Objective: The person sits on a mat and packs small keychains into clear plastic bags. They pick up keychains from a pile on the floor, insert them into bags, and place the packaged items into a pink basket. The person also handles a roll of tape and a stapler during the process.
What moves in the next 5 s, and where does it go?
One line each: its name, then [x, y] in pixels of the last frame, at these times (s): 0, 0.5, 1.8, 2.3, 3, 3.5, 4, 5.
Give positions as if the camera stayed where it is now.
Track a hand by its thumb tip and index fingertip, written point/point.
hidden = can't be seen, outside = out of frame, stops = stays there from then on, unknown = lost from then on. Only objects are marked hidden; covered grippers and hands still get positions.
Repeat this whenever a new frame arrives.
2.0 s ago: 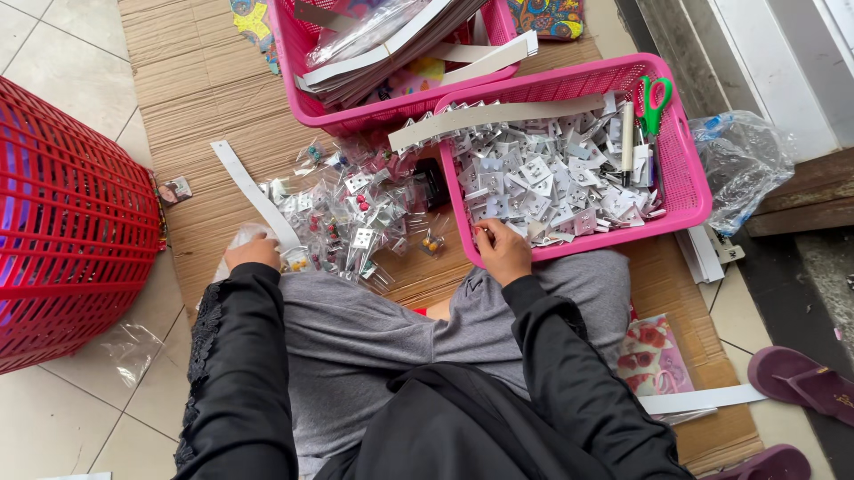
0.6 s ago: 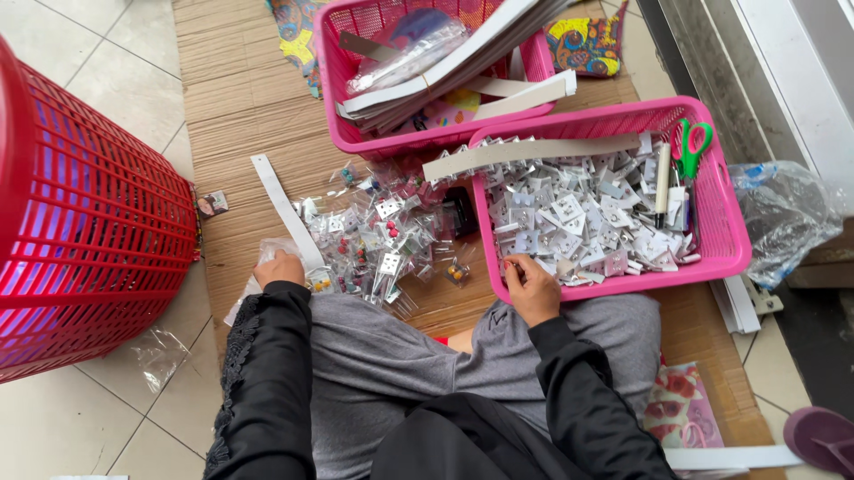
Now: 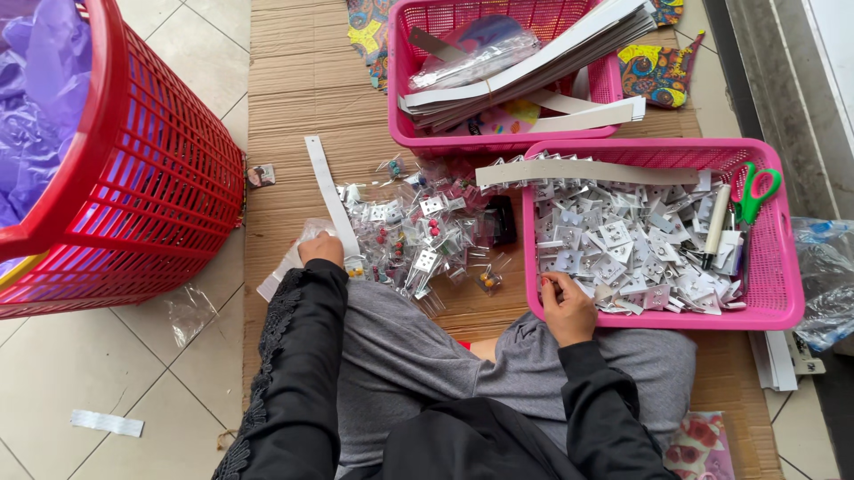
pack of clear plastic bags: [294, 260] [292, 262] [298, 247] [304, 241] [295, 255] [301, 270] stops
left hand: [331, 250]/[330, 246] [334, 245]/[332, 240] [336, 243]/[335, 245] [333, 251]/[330, 253] [335, 248]/[326, 237] [376, 233]/[363, 217] [450, 263]/[452, 242] [559, 310]/[529, 266]
right hand: [545, 283]/[543, 278] [544, 282]/[542, 278] [538, 281]/[538, 279] [541, 280]/[539, 277] [542, 283]/[546, 281] [527, 308]/[545, 309] [547, 329]/[565, 329] [806, 359]/[799, 354]

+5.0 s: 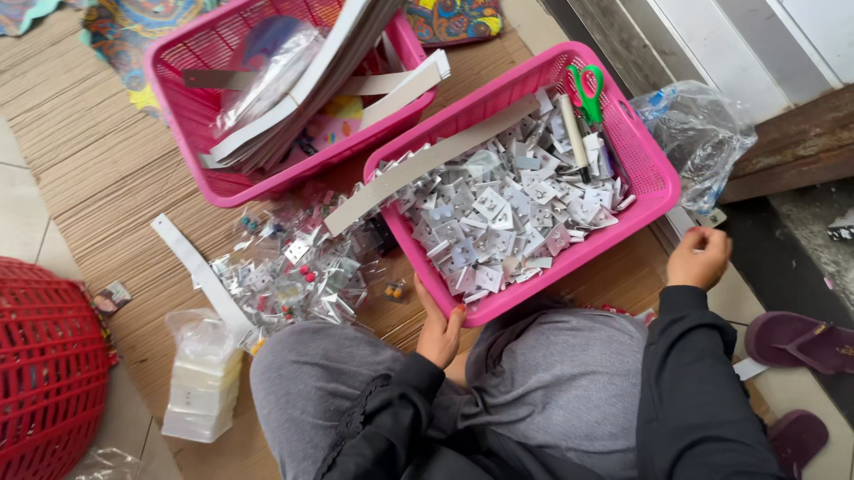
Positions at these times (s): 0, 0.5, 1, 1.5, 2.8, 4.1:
pink basket of white earring cards: [522, 185] [523, 188] [529, 185] [531, 185] [551, 165] [575, 118]
crumpled plastic bag with blue print: [698, 140] [703, 145] [708, 142] [705, 170] [788, 307] [750, 310]
stack of white cardboard strips: [679, 224] [665, 219] [668, 217] [698, 246] [663, 272] [663, 272]
left hand: [458, 306]/[414, 273] [459, 307]/[416, 276] [460, 305]/[416, 274] [460, 305]/[415, 275] [469, 260]/[437, 219] [238, 258]/[226, 242]
right hand: [700, 234]/[692, 233] [651, 216]/[684, 213] [647, 226]/[684, 219] [689, 269]/[710, 265] outside/[849, 366] [676, 316]/[692, 301]

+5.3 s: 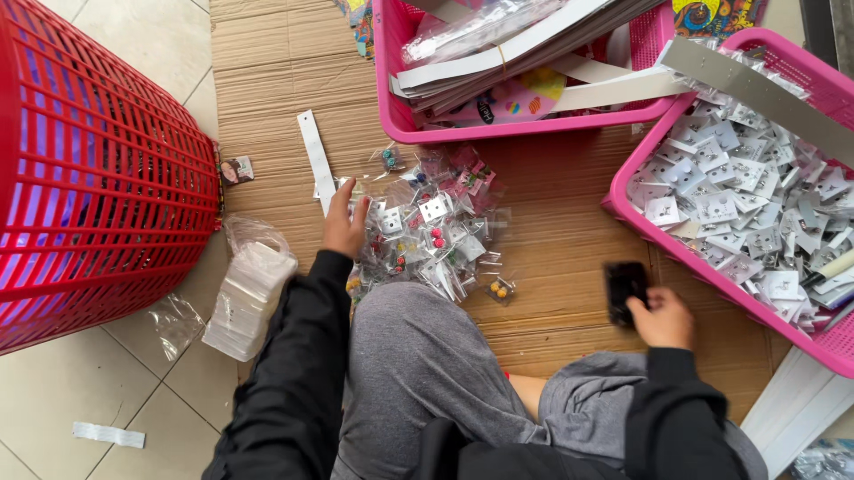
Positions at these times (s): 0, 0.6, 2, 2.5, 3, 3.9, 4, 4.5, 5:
pink basket of white earring cards: [763, 200] [763, 200] [799, 188] [773, 171] stops
black stapler: [627, 293] [676, 337] stops
pile of small bagged earrings: [427, 229] [480, 248] [494, 247] [485, 244] [501, 261] [543, 260] [543, 256] [537, 259] [545, 256]
long white cardboard strip: [323, 176] [323, 176] [323, 176] [323, 176] [323, 176] [323, 176] [301, 198] [376, 218] [376, 218]
left hand: [366, 200]/[354, 179] [460, 209]/[451, 186] [534, 264]/[535, 241] [481, 230]/[458, 196] [434, 276]/[430, 216] [353, 206]/[321, 187] [369, 207]/[342, 189] [377, 273]/[358, 251] [450, 263]/[437, 219]
right hand: [630, 301]/[649, 296] [683, 349]/[694, 352] [619, 232]/[630, 198] [545, 182]/[569, 147] [576, 256]/[590, 224] [524, 332]/[531, 297] [531, 333]/[544, 297] [540, 374]/[534, 353] [538, 342]/[541, 318]

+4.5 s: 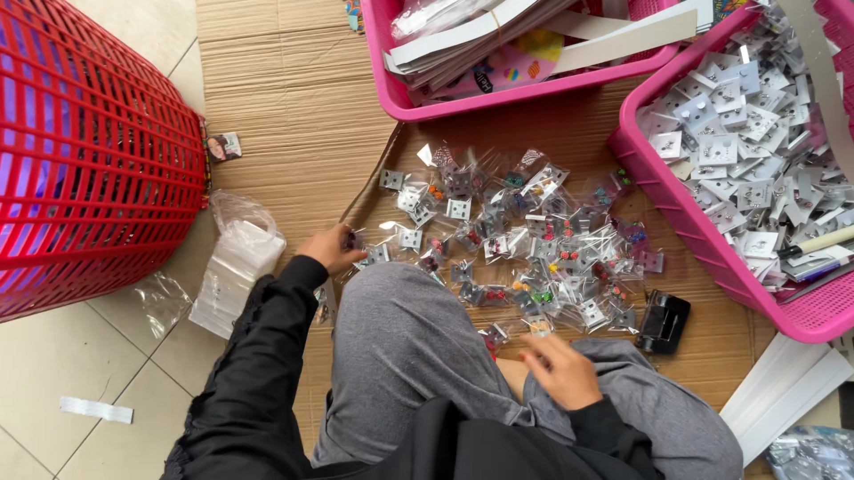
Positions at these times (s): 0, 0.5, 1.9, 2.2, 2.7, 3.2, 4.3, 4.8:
pile of small bagged earrings: [527, 244] [535, 241] [546, 247] [546, 247] [540, 241] [547, 250] stops
long white cardboard strip: [358, 203] [358, 203] [358, 203] [358, 203] [358, 203] [358, 203] [197, 216] [441, 156]
left hand: [366, 255]/[348, 233] [440, 246]/[428, 202] [401, 272]/[397, 270] [467, 250]/[478, 250] [417, 212]/[423, 179] [405, 184]/[404, 174] [221, 291]/[216, 257] [413, 205]/[392, 176]
right hand: [527, 358]/[522, 337] [526, 326]/[529, 303] [521, 344]/[514, 332] [526, 347]/[519, 338] [464, 285]/[446, 281] [559, 346]/[537, 325] [572, 374]/[564, 356] [564, 375]/[559, 358]

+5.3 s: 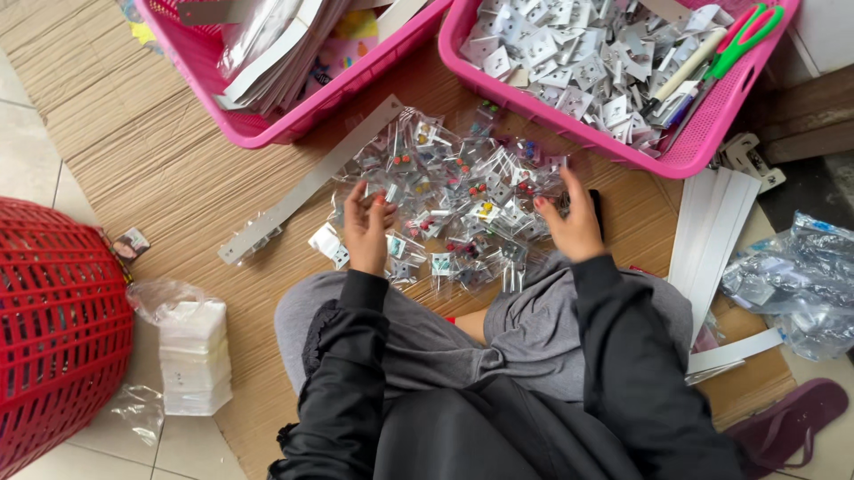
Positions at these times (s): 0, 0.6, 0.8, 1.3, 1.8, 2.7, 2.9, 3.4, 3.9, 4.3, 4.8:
pack of clear plastic bags: [192, 352] [192, 352] [192, 352] [192, 352] [192, 352] [192, 352] [192, 352] [192, 352] [176, 346] [211, 323] [249, 290]
green earrings on a card: hidden hidden hidden [626, 11] [670, 80] [621, 264] [631, 278] [583, 282] [575, 282] stops
left hand: [377, 202]/[360, 182] [379, 190]/[368, 174] [384, 190]/[374, 174] [390, 183]/[385, 169] [392, 188]/[391, 178] [455, 242]/[453, 231] [502, 290]/[500, 283] [516, 307]/[522, 301] [200, 296]/[140, 292] [234, 352]/[164, 335] [260, 323]/[211, 281]
right hand: [534, 201]/[560, 169] [547, 178]/[542, 165] [614, 77]/[607, 65] [633, 11]/[636, 2] [687, 75]/[689, 67] [636, 271]/[641, 268] [646, 283]/[649, 282] [593, 280]/[595, 274] stops

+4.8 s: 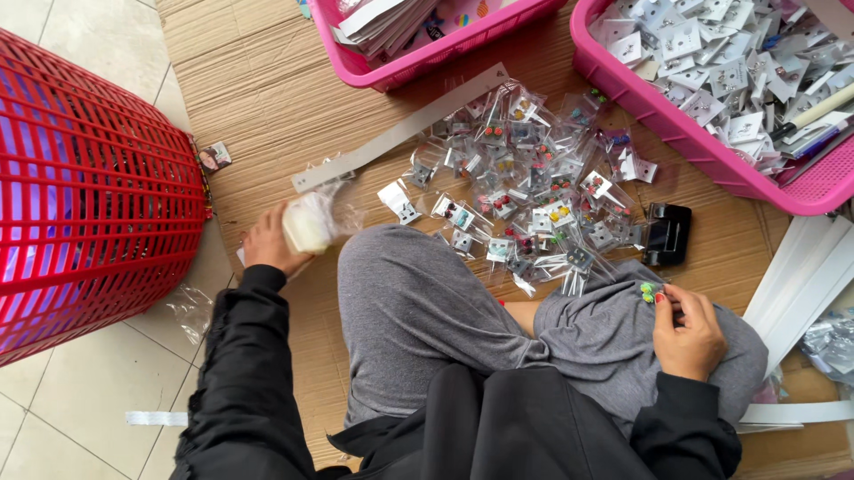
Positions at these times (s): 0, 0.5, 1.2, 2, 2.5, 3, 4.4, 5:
pack of clear plastic bags: [304, 224] [333, 185] [305, 189] [304, 185] [302, 187] [299, 186] [344, 197] [344, 197]
green earrings on a card: [647, 292] [649, 292] [645, 288] [648, 284] [649, 283] [650, 282] [635, 296] [602, 306]
small clear plastic bag: hidden hidden hidden hidden hidden hidden [546, 283] [562, 303]
left hand: [319, 254]/[284, 203] [347, 209]/[348, 147] [359, 159]/[354, 161] [368, 166]/[362, 172] [375, 178]/[369, 182] [361, 186]/[354, 180] [536, 284]/[544, 289] [562, 300]/[565, 284]
right hand: [668, 296]/[667, 288] [670, 297]/[669, 287] [658, 290]/[664, 282] [659, 287]/[665, 279] [661, 285]/[667, 278] [661, 285]/[667, 278] [653, 304]/[656, 296] [618, 309]/[622, 298]

